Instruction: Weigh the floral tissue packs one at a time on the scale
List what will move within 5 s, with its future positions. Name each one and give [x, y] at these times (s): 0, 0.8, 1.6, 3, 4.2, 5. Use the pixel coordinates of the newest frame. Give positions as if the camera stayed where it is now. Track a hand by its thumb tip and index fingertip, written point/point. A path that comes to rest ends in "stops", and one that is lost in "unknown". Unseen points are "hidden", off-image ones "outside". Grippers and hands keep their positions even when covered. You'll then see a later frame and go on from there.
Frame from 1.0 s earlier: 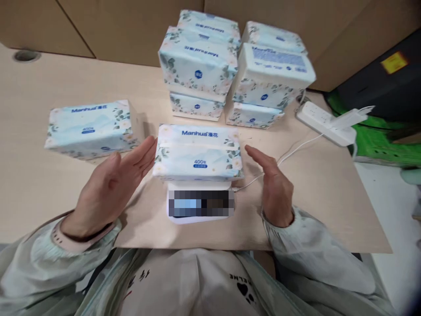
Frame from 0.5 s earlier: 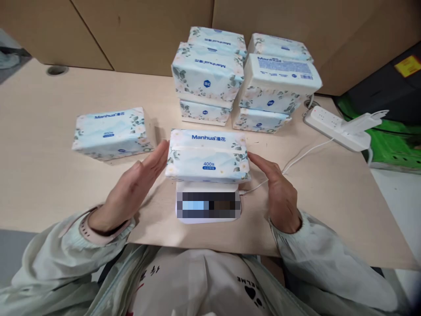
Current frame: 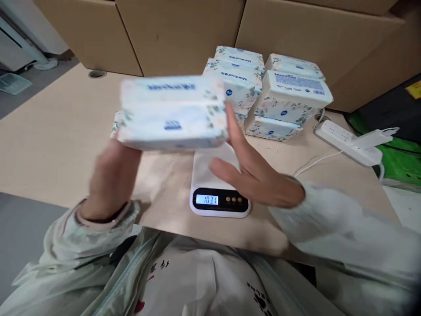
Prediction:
floral tissue pack: [172, 112] [121, 107] [171, 64] [209, 82] stops
floral tissue pack: [116, 126] [116, 126] [171, 103] [180, 93] stops
floral tissue pack: [236, 85] [236, 85] [236, 85] [230, 131] [228, 147] [228, 147]
left hand: [129, 128]/[159, 117] [114, 143]/[117, 145] [171, 114]/[166, 87] [183, 148]/[206, 125] [169, 155]/[187, 136] [169, 156]/[188, 136]

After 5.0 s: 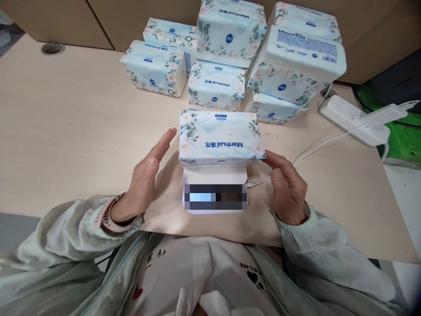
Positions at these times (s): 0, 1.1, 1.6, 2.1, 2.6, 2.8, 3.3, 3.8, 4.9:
floral tissue pack: [221, 137] [139, 19] [143, 19] stops
floral tissue pack: [216, 85] [216, 85] [212, 88] [209, 102] [219, 133] [219, 134] [219, 134] [219, 134] [141, 102]
left hand: [149, 156]/[171, 129] outside/[130, 7] unknown

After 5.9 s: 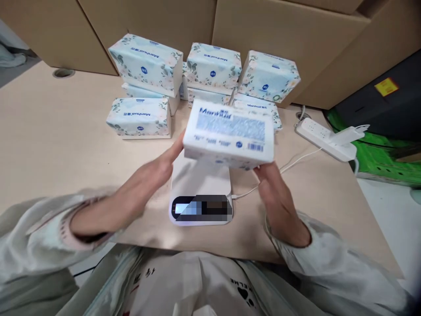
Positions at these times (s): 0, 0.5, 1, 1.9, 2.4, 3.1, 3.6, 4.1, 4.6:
floral tissue pack with barcode side up: [230, 134] [207, 154] [207, 154] [122, 86] [116, 92] stops
floral tissue pack: [260, 107] [260, 107] [260, 107] [260, 107] [260, 107] [247, 111] [204, 156] stops
left hand: [169, 162]/[195, 134] [129, 171]/[152, 145] [125, 165]/[157, 149] [99, 124]/[106, 96] [79, 112]/[51, 65] [205, 100]/[236, 113] [139, 163]/[162, 156] [132, 150]/[158, 151] [131, 149]/[158, 151]
right hand: [253, 179]/[255, 139] [250, 183]/[252, 154] [254, 185]/[249, 159] [152, 114]/[159, 73] [218, 118]/[212, 119] [281, 128]/[265, 112] [245, 185]/[241, 156] [258, 176]/[247, 162] [257, 175]/[244, 164]

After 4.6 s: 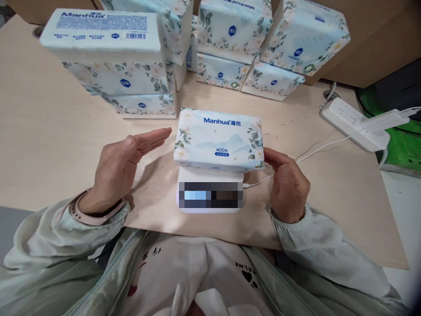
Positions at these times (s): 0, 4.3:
floral tissue pack: [234, 25] [217, 143]
right hand: [279, 164]/[264, 150] [242, 184]/[246, 146]

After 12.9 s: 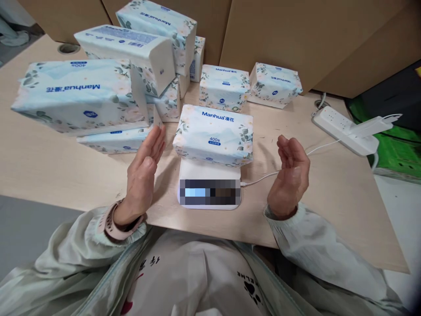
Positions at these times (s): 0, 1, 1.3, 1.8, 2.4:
left hand: [147, 156]/[157, 127] [151, 155]/[162, 129] [152, 155]/[161, 128] [145, 156]/[161, 129] [183, 145]/[197, 128]
right hand: [290, 171]/[292, 141] [285, 172]/[287, 142] [284, 172]/[285, 142] [284, 173]/[283, 142] [224, 168]/[255, 114]

